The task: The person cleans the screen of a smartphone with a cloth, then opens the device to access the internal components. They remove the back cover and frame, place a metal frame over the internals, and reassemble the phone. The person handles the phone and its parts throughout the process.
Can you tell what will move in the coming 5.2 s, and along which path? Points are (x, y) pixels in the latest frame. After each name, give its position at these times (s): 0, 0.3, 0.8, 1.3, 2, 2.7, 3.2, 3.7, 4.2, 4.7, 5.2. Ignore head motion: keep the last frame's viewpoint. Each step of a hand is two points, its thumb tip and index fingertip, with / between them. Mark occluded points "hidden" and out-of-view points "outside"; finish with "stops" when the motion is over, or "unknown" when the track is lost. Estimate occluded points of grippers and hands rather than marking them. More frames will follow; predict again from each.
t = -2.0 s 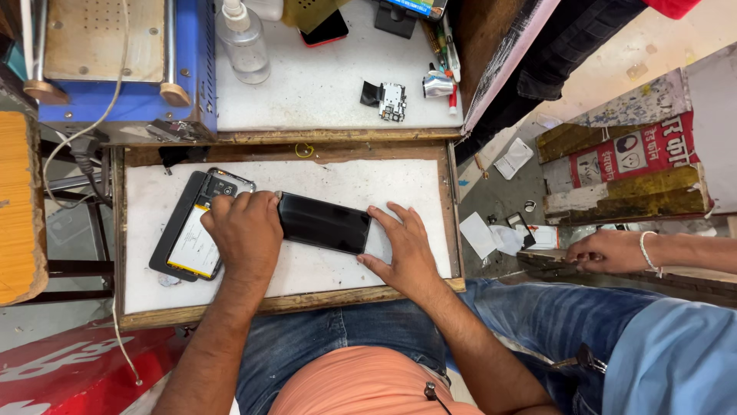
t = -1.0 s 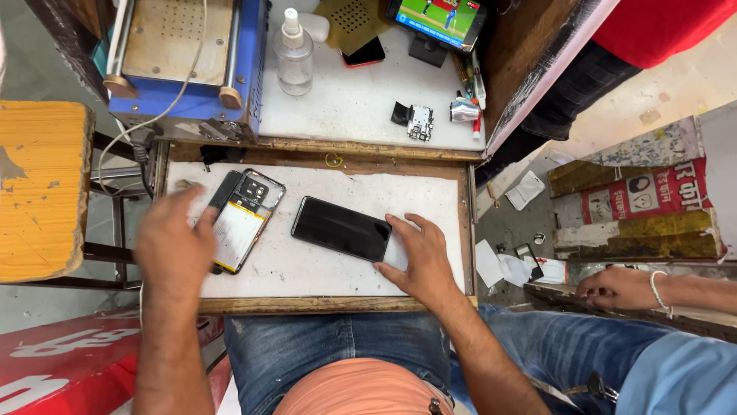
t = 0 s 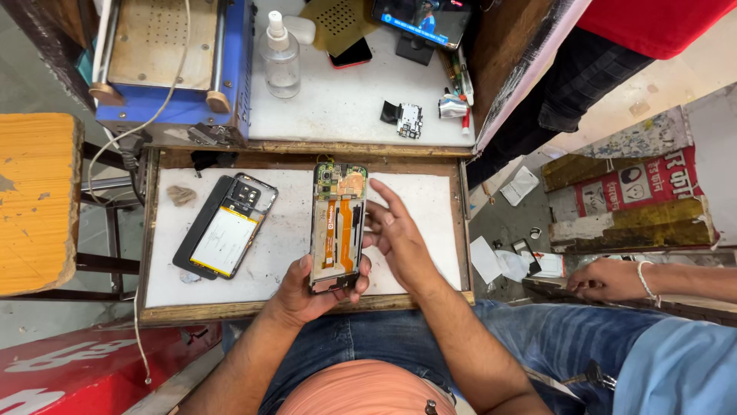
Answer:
smartphone body with black screen: (339, 226) (338, 225) (384, 221) (391, 219) (371, 224) (355, 244) (357, 241) (393, 236) (399, 230) (393, 235) (392, 236)
left hand: (304, 257)/(367, 243) (312, 258)/(362, 237) (373, 271)/(347, 219) (356, 271)/(368, 264) (321, 257)/(334, 250) (301, 272)/(307, 260) (321, 271)/(318, 252) (384, 301)/(389, 280) (238, 234)/(229, 217) (225, 223)/(217, 218) (229, 226)/(208, 203)
right hand: (387, 214)/(374, 183) (379, 221)/(377, 177) (417, 194)/(398, 161) (445, 189)/(406, 161) (419, 200)/(409, 173) (407, 215)/(408, 203) (406, 205)/(405, 188) (441, 202)/(409, 178) (445, 193)/(410, 173) (438, 195)/(399, 176) (436, 196)/(397, 178)

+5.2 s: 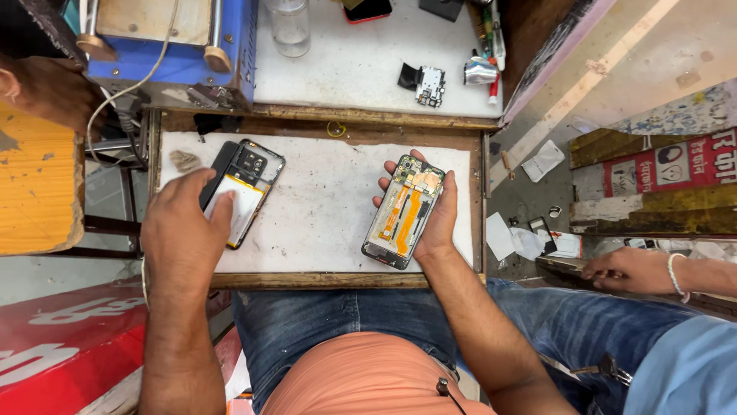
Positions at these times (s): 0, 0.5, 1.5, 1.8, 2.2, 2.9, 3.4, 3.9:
smartphone body with black screen: (404, 212) (400, 213) (400, 214) (400, 213) (403, 204) (404, 201) (397, 203) (400, 195)
white battery with yellow edges: (238, 207) (241, 203) (218, 203) (198, 182) (381, 218) (407, 206) (396, 209) (402, 203)
left hand: (233, 196)/(211, 171) (254, 225)/(227, 190) (216, 196)/(207, 181) (155, 188)/(191, 156) (380, 233)/(369, 193) (404, 235)/(400, 200) (396, 226)/(402, 197) (408, 213)/(412, 196)
right hand: (454, 172)/(412, 150) (450, 171)/(407, 152) (449, 174)/(407, 154) (450, 172)/(408, 152) (453, 175)/(420, 148) (451, 175)/(417, 149) (445, 174)/(407, 151) (439, 177)/(402, 158)

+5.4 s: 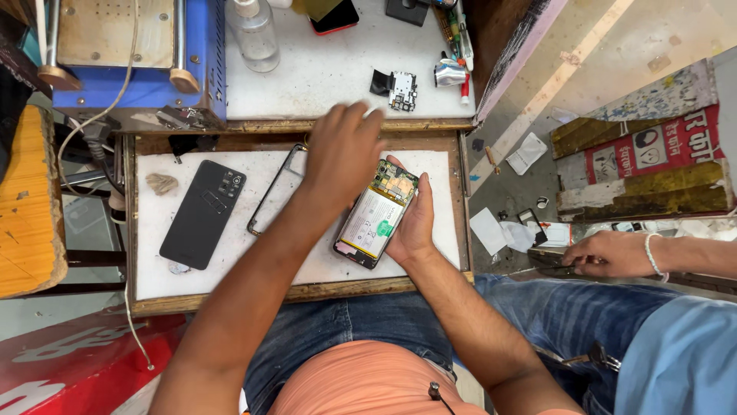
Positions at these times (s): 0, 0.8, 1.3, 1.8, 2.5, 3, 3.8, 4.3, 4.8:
smartphone body with black screen: (377, 214) (377, 215) (381, 214) (373, 220) (367, 235) (366, 234) (372, 226) (372, 230) (369, 234)
white battery with yellow edges: (372, 224) (373, 226) (376, 223) (371, 229) (366, 247) (366, 245) (370, 236) (371, 241) (367, 247)
thin hollow phone frame: (283, 194) (283, 194) (292, 195) (286, 190) (323, 202) (323, 199) (314, 190) (304, 181) (321, 192)
small metal shield plate with black flap: (400, 90) (221, 184) (211, 199) stops
left hand: (385, 145)/(383, 109) (202, 179)/(203, 176) (312, 232)/(303, 226) (290, 222)/(284, 220) (334, 208)/(336, 196) (321, 222)/(309, 186) (327, 233)/(310, 199) (324, 226)/(300, 194) (333, 237)/(316, 200)
right hand: (427, 169)/(385, 151) (428, 175)/(388, 157) (429, 174)/(392, 155) (418, 174)/(378, 159) (401, 181)/(344, 179) (396, 180)/(342, 182) (404, 176)/(357, 172) (411, 177)/(359, 170) (406, 180)/(353, 178)

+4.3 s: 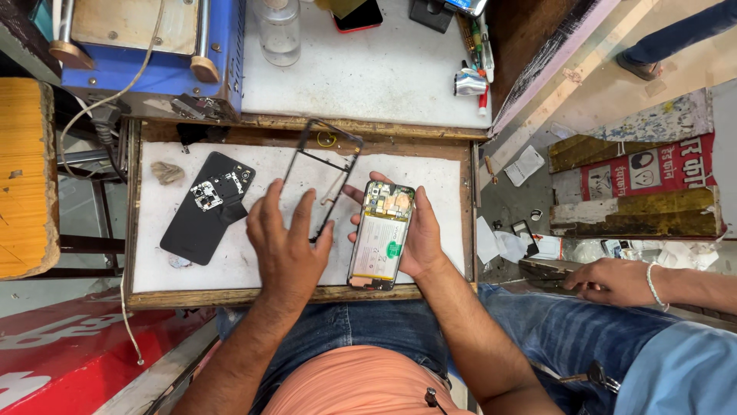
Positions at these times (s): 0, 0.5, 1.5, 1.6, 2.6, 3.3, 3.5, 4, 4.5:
smartphone body with black screen: (381, 235) (378, 239) (380, 241) (382, 241) (381, 238) (382, 228) (383, 225) (361, 226) (355, 231)
white battery with yellow edges: (379, 247) (375, 252) (378, 254) (379, 255) (379, 250) (379, 238) (378, 234) (354, 236) (348, 233)
thin hollow phone frame: (316, 181) (331, 194) (324, 179) (338, 189) (347, 209) (326, 199) (271, 193) stops
left hand: (331, 227)/(311, 194) (339, 239)/(325, 201) (333, 228)/(313, 192) (340, 233)/(323, 197) (356, 231)/(334, 188) (328, 238)/(305, 233) (282, 229)/(257, 228) (341, 242)/(348, 232) (338, 230)/(332, 213)
right hand: (424, 185)/(372, 173) (420, 188)/(365, 181) (424, 190)/(371, 180) (429, 192)/(373, 182) (417, 186)/(366, 182) (428, 180)/(380, 168) (431, 184)/(388, 165) (416, 192)/(379, 163) (414, 219)/(411, 196)

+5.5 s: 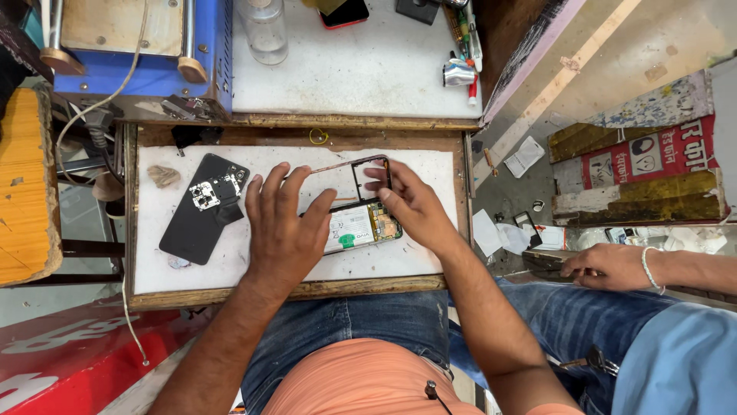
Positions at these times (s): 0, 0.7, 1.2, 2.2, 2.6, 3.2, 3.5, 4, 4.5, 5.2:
thin hollow phone frame: (332, 188) (343, 182) (358, 196) (351, 207) stops
left hand: (328, 216)/(330, 190) (348, 193)/(352, 174) (354, 216)/(364, 202) (352, 224)/(356, 211) (353, 217)/(356, 209) (355, 217)/(358, 206) (358, 225)/(362, 214) stops
right hand: (386, 193)/(379, 167) (384, 177)/(373, 168) (395, 184)/(387, 173) (390, 209)/(383, 168) (386, 204)/(381, 164) (376, 209)/(377, 158) (381, 212)/(375, 157) (378, 212)/(374, 157) (376, 213)/(373, 161) (384, 207)/(376, 167)

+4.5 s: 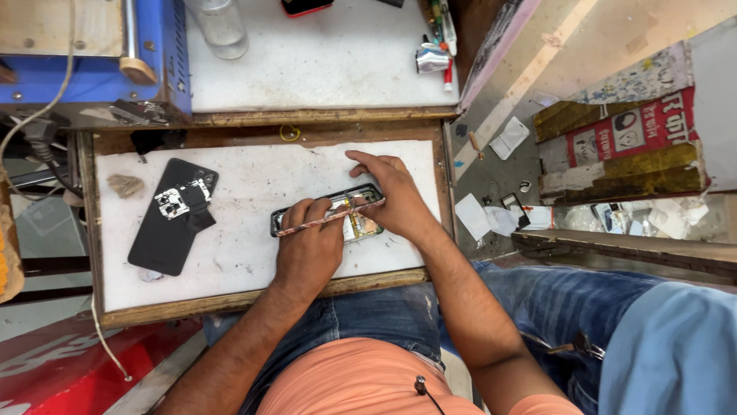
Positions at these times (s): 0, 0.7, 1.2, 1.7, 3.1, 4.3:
thin hollow phone frame: (328, 211) (326, 209) (331, 218) (331, 223) (332, 224) (337, 224)
left hand: (340, 224)/(341, 212) (340, 224)/(341, 210) (339, 258)/(339, 235) (319, 264)/(305, 211) (317, 259)/(304, 214) (314, 263)/(292, 206)
right hand: (356, 209)/(348, 156) (363, 203)/(352, 162) (385, 214)/(374, 212) (396, 209)/(370, 196) (354, 252)/(343, 212) (358, 237)/(355, 192)

